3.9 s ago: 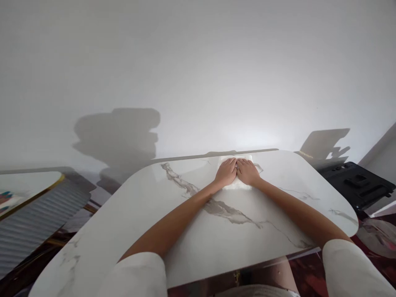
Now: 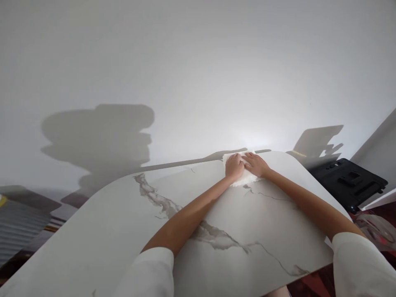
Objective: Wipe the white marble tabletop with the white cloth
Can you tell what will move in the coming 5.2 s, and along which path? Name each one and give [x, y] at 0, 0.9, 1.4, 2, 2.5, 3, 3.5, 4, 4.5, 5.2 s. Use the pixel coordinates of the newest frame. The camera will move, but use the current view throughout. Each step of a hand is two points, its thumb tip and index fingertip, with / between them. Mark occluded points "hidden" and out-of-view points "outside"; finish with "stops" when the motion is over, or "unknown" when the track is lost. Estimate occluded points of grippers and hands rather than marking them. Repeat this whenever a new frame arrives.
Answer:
white cloth: [242, 168] [256, 190] [274, 248] [275, 191] [254, 163] [265, 163] [269, 189] [310, 227] [280, 177] [278, 158]
left hand: [240, 161]/[243, 159] [256, 183]/[257, 173] [276, 242]/[268, 210] [277, 186]/[277, 176] [253, 158]/[255, 156] [268, 158]/[268, 154] [273, 185]/[273, 174] [313, 221]/[301, 197] [283, 170]/[281, 163] [281, 153]/[278, 150]
right hand: [245, 164]/[241, 157] [260, 185]/[256, 174] [280, 242]/[270, 217] [282, 188]/[276, 176] [257, 160]/[253, 154] [270, 160]/[266, 153] [275, 186]/[271, 174] [316, 221]/[303, 201] [283, 172]/[278, 164] [281, 154]/[275, 148]

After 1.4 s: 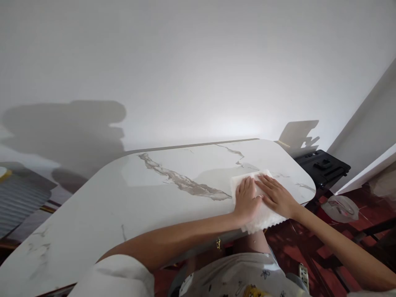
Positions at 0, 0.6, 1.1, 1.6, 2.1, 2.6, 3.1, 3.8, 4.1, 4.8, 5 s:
white cloth: [256, 200] [260, 167] [244, 149] [253, 148] [255, 166] [284, 188] [265, 158] [264, 145] [274, 151] [297, 186] [284, 188]
left hand: [258, 195]/[253, 178] [261, 162]/[262, 156] [243, 144]/[245, 142] [256, 144]/[256, 141] [258, 162]/[258, 154] [285, 183]/[279, 170] [267, 152]/[266, 147] [266, 141]/[264, 139] [278, 147]/[276, 142] [300, 182]/[295, 170] [287, 182]/[286, 171]
right hand: [261, 195]/[254, 180] [266, 165]/[261, 157] [247, 146]/[243, 141] [258, 146]/[254, 141] [260, 163]/[257, 155] [288, 183]/[280, 171] [267, 155]/[264, 149] [267, 142]/[262, 137] [278, 148]/[274, 143] [300, 183]/[292, 172] [288, 184]/[281, 172]

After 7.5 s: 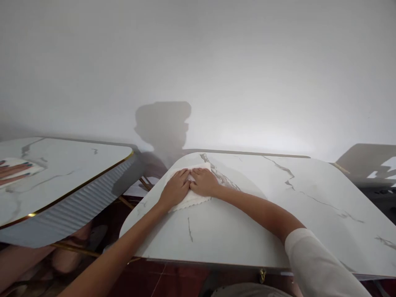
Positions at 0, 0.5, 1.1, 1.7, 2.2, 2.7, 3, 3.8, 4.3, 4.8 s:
white cloth: [189, 186] [204, 158] [212, 170] [182, 233] [218, 194] [223, 161] [235, 160] [206, 219] [242, 209] [239, 162]
left hand: [188, 179]/[193, 171] [202, 154]/[207, 150] [210, 165]/[217, 159] [181, 224]/[189, 203] [218, 188]/[221, 177] [224, 158]/[227, 154] [235, 157]/[238, 153] [206, 213]/[211, 195] [242, 202]/[245, 188] [240, 159]/[242, 155]
right hand: [190, 181]/[190, 173] [204, 155]/[203, 152] [212, 167]/[215, 159] [184, 231]/[187, 206] [221, 190]/[219, 179] [225, 158]/[224, 153] [237, 158]/[236, 152] [208, 218]/[211, 197] [247, 206]/[243, 190] [242, 161]/[239, 155]

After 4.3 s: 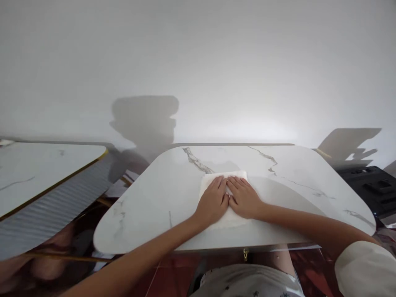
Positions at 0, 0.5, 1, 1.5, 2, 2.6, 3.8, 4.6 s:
white cloth: [225, 200] [223, 154] [237, 154] [229, 189] [244, 225] [238, 161] [240, 204] [259, 172]
left hand: [224, 193]/[227, 179] [224, 151]/[226, 147] [238, 152]/[240, 146] [230, 184]/[235, 172] [240, 215]/[245, 193] [237, 153]/[240, 149] [238, 193]/[241, 180] [257, 162]/[260, 157]
right hand: [229, 196]/[225, 181] [226, 153]/[223, 147] [241, 153]/[238, 146] [232, 187]/[232, 173] [250, 219]/[243, 197] [240, 156]/[238, 149] [245, 198]/[241, 183] [261, 169]/[257, 159]

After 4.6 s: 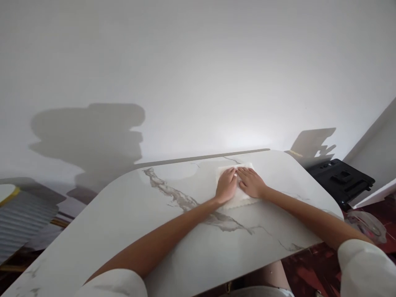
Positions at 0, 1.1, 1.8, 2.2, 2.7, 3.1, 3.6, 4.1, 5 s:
white cloth: [238, 185] [243, 177] [266, 236] [257, 188] [230, 162] [245, 162] [250, 197] [279, 228] [242, 160]
left hand: [234, 175]/[238, 168] [241, 172]/[244, 165] [266, 226]/[261, 202] [255, 180]/[258, 173] [230, 157]/[233, 155] [246, 157]/[247, 153] [249, 192]/[250, 179] [278, 221]/[273, 199] [244, 156]/[244, 152]
right hand: [240, 181]/[235, 170] [245, 175]/[241, 166] [269, 229]/[260, 207] [261, 185]/[255, 173] [233, 159]/[229, 153] [248, 158]/[244, 153] [253, 195]/[248, 181] [283, 222]/[271, 203] [245, 157]/[240, 152]

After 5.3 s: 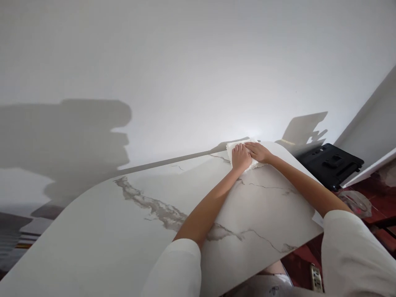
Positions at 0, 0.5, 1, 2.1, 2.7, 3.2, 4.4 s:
white cloth: [244, 156] [258, 201] [291, 211] [258, 151] [277, 187] [302, 185] [198, 166]
left hand: [247, 153]/[246, 147] [262, 197]/[259, 180] [294, 207]/[288, 187] [262, 147]/[257, 141] [282, 182]/[275, 168] [305, 179]/[295, 166] [195, 161]/[199, 158]
right hand: [248, 152]/[243, 146] [263, 197]/[253, 182] [294, 205]/[284, 189] [264, 147]/[257, 142] [285, 180]/[276, 169] [306, 180]/[296, 169] [199, 161]/[197, 154]

